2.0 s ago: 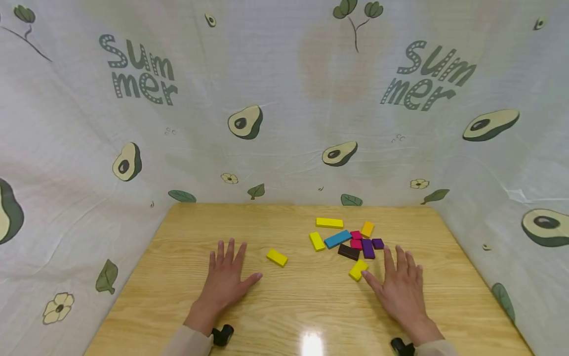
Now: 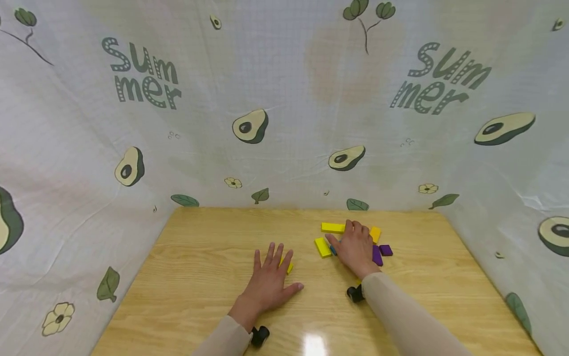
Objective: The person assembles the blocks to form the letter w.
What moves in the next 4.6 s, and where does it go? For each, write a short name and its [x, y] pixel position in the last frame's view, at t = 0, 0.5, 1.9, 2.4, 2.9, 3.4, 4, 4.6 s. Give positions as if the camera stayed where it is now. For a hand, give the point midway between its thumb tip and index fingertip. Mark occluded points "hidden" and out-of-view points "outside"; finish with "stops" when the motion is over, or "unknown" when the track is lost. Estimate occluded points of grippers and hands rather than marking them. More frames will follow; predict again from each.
long yellow block: [334, 227] [334, 227] [324, 228] [319, 229] [317, 229] [316, 228] [313, 236] [291, 259]
left hand: [298, 270] [297, 278] [289, 273] [288, 272] [288, 272] [288, 272] [287, 272] [273, 279]
right hand: [341, 230] [337, 232] [327, 230] [324, 232] [321, 232] [321, 233] [317, 241] [295, 263]

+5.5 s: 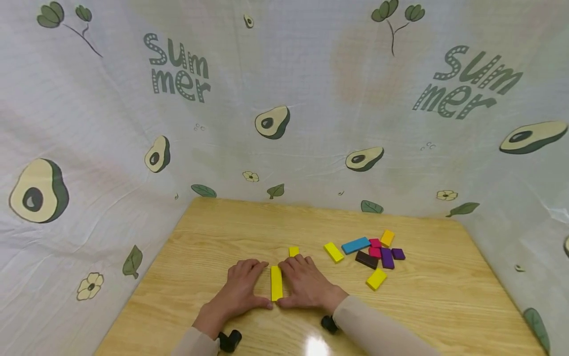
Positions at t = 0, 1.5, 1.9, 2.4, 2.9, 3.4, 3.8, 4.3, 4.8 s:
short yellow block: [294, 252] [294, 252] [294, 256] [294, 255] [293, 254] [282, 244] [276, 245] stops
right hand: [278, 287] [300, 257] [299, 259] [298, 259] [297, 258] [286, 247] [279, 248] stops

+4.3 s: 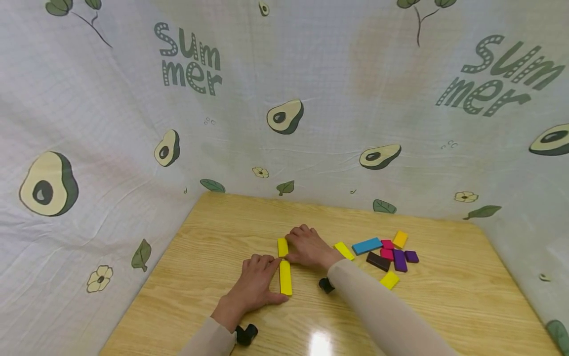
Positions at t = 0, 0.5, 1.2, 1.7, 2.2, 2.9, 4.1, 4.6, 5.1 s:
right hand: [285, 251] [286, 250] [286, 251] [287, 251] [288, 251] [288, 251] [290, 249] [305, 248] [342, 250]

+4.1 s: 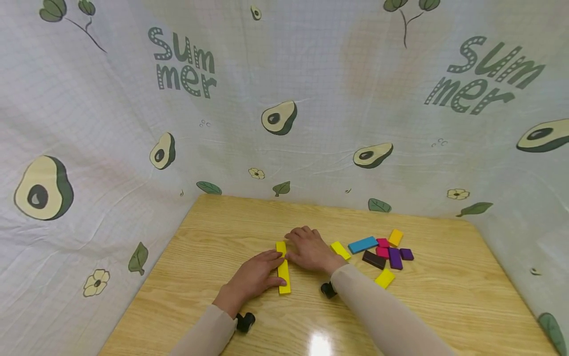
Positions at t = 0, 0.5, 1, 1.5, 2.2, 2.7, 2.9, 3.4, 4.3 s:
right hand: [287, 249] [302, 247] [337, 248] [387, 251] [417, 256] [415, 257] [416, 259] [420, 261] [405, 261]

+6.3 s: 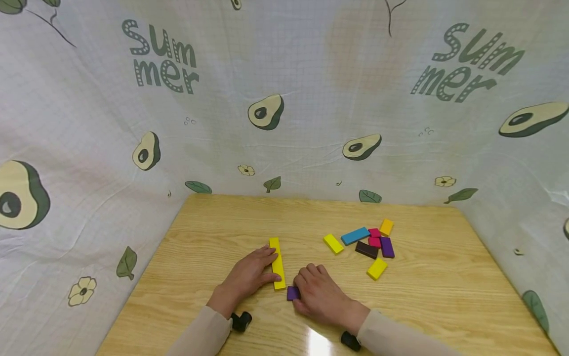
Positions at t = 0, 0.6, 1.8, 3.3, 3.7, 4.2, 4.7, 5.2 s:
right hand: [297, 297] [296, 298] [296, 299] [307, 285] [324, 269] [346, 260] [372, 266] [381, 271]

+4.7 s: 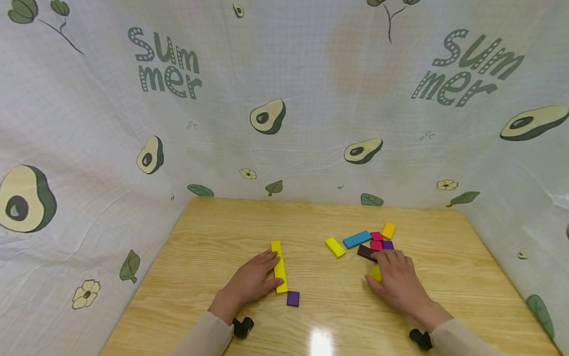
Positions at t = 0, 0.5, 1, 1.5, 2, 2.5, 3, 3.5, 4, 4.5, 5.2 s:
short yellow block: [376, 273] [376, 273] [380, 271] [380, 271] [367, 269] [341, 273] [316, 281] [310, 284] stops
right hand: [374, 270] [383, 275] [386, 276] [387, 276] [374, 275] [345, 280] [321, 286] [315, 290] stops

